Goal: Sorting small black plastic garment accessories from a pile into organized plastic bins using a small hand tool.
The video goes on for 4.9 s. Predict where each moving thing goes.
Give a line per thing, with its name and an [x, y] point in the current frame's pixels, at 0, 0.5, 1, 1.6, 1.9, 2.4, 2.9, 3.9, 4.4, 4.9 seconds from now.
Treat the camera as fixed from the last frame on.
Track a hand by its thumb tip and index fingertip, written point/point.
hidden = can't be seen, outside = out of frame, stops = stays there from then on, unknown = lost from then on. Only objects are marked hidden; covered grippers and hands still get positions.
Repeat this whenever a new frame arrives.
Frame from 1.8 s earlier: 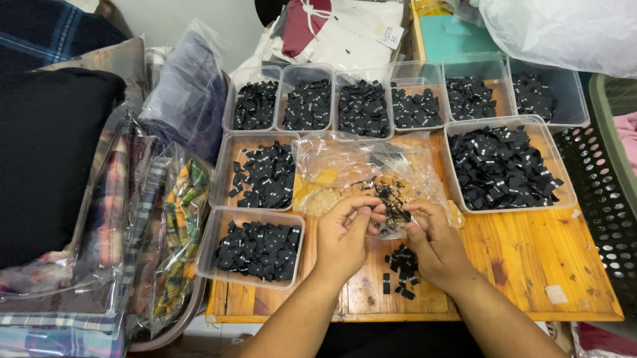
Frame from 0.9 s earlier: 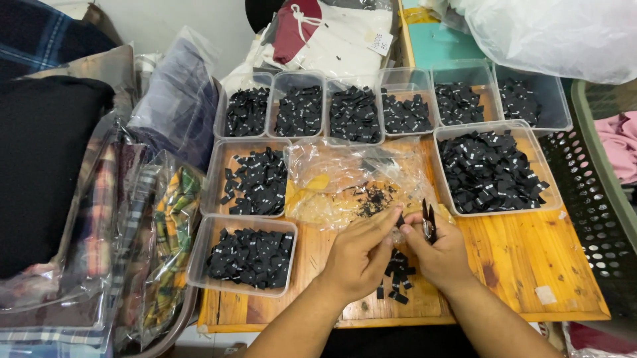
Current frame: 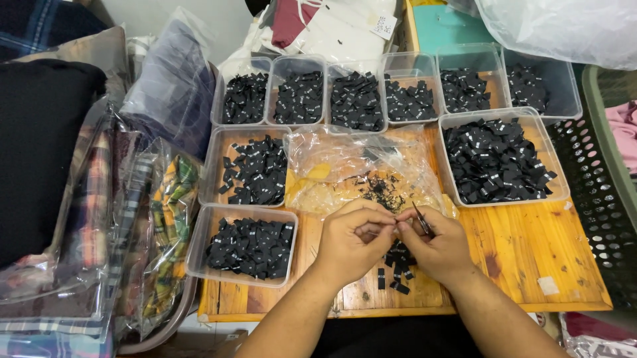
black thread snips: [423, 222] [421, 224] [424, 225] [392, 218] stops
small black garment label: [394, 224] [394, 223] [386, 214] [379, 210] [378, 208] [379, 209] [382, 212] stops
left hand: [390, 227]/[393, 219] [391, 225]/[394, 213] [378, 216]/[385, 212] [374, 212]/[378, 208] [373, 209]/[378, 206] [373, 210]/[378, 208] [378, 213]/[382, 211] stops
right hand: [401, 224]/[398, 220] [401, 226]/[399, 225] [413, 225]/[401, 214] [399, 224]/[391, 233] [399, 226]/[392, 233] [396, 224]/[390, 229] [396, 225]/[390, 227] [400, 223]/[396, 234] stops

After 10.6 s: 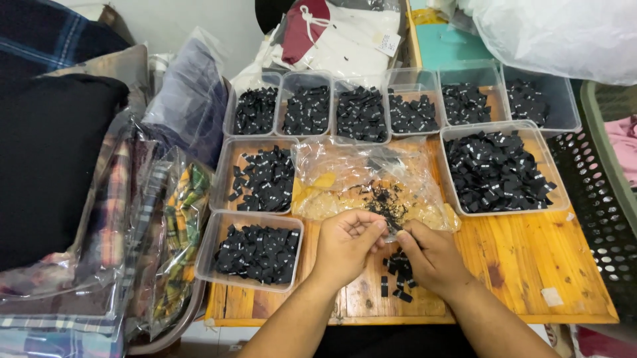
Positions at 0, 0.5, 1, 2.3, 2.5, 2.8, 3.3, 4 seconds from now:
black thread snips: [394, 227] [413, 228] [413, 232] [414, 232] [409, 228] [412, 240] stops
small black garment label: [386, 222] [377, 213] hidden hidden hidden hidden [269, 163] [368, 180]
left hand: [382, 225]/[386, 221] [376, 219]/[373, 207] [380, 223]/[370, 220] [385, 235]/[383, 233] [350, 213]/[357, 209] [277, 165]/[276, 163] [275, 168]/[269, 165] [362, 184]/[367, 179]
right hand: [403, 232]/[401, 245] [404, 233]/[406, 217] [402, 235]/[402, 216] [403, 235]/[402, 209] [404, 235]/[408, 198] [396, 245]/[399, 220] [396, 243]/[402, 215] [398, 237]/[398, 214]

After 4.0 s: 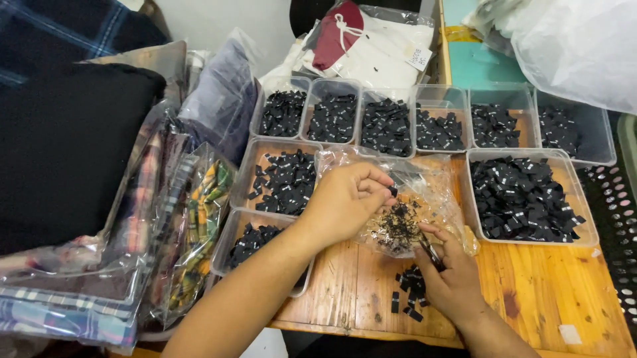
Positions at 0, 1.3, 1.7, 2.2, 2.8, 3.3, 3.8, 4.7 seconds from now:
black thread snips: [430, 251] [432, 251] [435, 249] [436, 251] [439, 251] [438, 253] [461, 241] [438, 233]
small black garment label: [393, 191] [411, 236] [415, 237] [410, 243] [412, 247] hidden hidden hidden
small black garment label: [395, 302] [395, 302] [395, 302] [395, 302] [395, 302] [395, 302] [395, 302] [394, 233]
left hand: [386, 194]/[392, 189] [406, 232]/[411, 231] [412, 237]/[423, 234] [408, 245]/[415, 238] [407, 246]/[412, 252] [323, 200]/[331, 202] [352, 238]/[348, 248] [389, 234]/[396, 229]
right hand: [416, 250]/[417, 226] [418, 247]/[419, 247] [415, 251]/[416, 240] [416, 251]/[413, 246] [422, 251]/[416, 261] [426, 249]/[418, 235] [446, 241]/[432, 239] [418, 238]/[413, 227]

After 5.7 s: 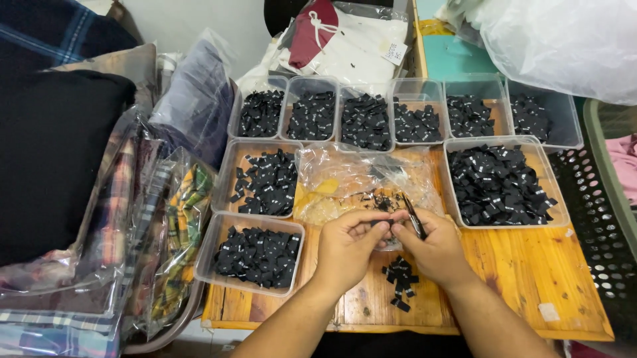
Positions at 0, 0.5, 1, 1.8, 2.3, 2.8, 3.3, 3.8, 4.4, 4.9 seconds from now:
black thread snips: [414, 218] [418, 218] [404, 223] [391, 225] [412, 224] [421, 218] [426, 215] [426, 216] [423, 219] [395, 226]
left hand: [386, 222]/[389, 212] [389, 227]/[390, 216] [378, 220]/[382, 217] [375, 219]/[377, 216] [382, 223]/[385, 221] [394, 232]/[393, 214] [398, 232]/[398, 218] [395, 229]/[399, 216] [392, 225]/[395, 221] [377, 218]/[378, 216]
right hand: [394, 226]/[391, 217] [397, 224]/[394, 228] [408, 229]/[391, 238] [394, 234]/[389, 250] [397, 231]/[392, 231] [398, 223]/[398, 235] [403, 222]/[402, 235] [401, 221]/[398, 235] [397, 223]/[395, 233] [401, 230]/[389, 242]

